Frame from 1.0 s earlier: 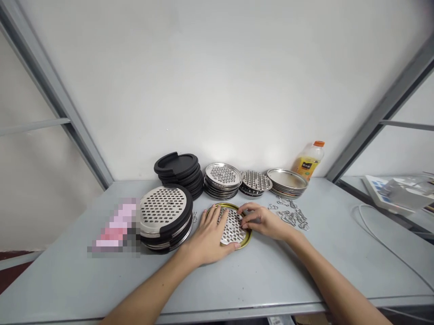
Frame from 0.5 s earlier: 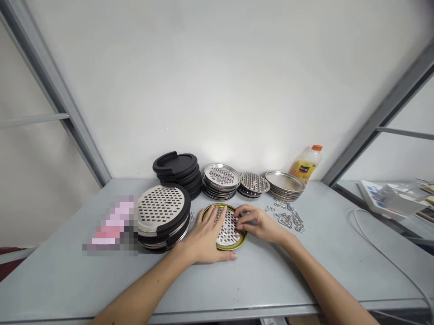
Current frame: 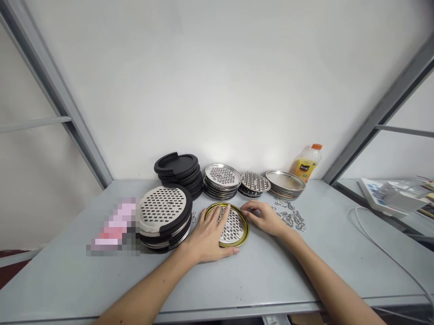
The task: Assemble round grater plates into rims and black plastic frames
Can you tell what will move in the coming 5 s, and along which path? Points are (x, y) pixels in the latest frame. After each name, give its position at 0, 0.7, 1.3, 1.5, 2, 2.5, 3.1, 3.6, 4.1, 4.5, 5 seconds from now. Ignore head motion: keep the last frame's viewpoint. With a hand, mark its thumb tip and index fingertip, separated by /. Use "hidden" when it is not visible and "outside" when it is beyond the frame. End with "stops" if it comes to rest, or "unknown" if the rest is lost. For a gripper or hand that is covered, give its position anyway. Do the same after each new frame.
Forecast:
round grater plate with gold rim: (227, 226) (230, 220) (239, 211) (240, 206) (241, 208) (237, 215) (232, 223) stops
left hand: (238, 253)/(231, 206) (236, 238)/(230, 204) (238, 233)/(234, 201) (225, 217)/(232, 203) (226, 219)/(238, 216) (230, 226)/(244, 225) (234, 249)/(240, 228) (236, 248)/(229, 212) unknown
right hand: (245, 211)/(240, 212) (249, 216)/(237, 204) (251, 206)/(246, 202) (254, 205)/(248, 202) (252, 204)/(249, 198) (260, 197)/(258, 181) (262, 196)/(261, 186) (254, 194)/(251, 184) (208, 180)/(200, 171) (268, 176)/(266, 167) (281, 187)/(279, 186)

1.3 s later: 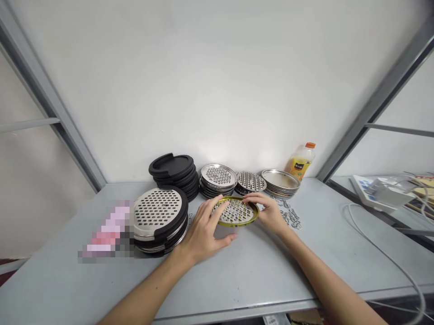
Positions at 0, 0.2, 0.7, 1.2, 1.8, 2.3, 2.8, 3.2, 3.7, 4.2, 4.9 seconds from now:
round grater plate with gold rim: (235, 211) (236, 206) (237, 209) (234, 215) (229, 223) stops
shiny round metal rim: (280, 179) (280, 179) (280, 179) (280, 179) (280, 179) (280, 179) (280, 179) (280, 179) (279, 178) (278, 177) (218, 168)
left hand: (235, 234)/(230, 202) (221, 218)/(228, 203) (222, 220)/(234, 217) (226, 227)/(240, 225) (231, 250)/(236, 228) (233, 249)/(225, 213) unknown
right hand: (247, 205)/(242, 202) (250, 205)/(244, 202) (248, 204)/(245, 198) (256, 197)/(253, 181) (257, 196)/(257, 185) (250, 194)/(247, 184) (204, 181)/(195, 172) (264, 175)/(261, 167) (277, 186)/(274, 185) (272, 182)/(271, 177) (229, 172)/(226, 173)

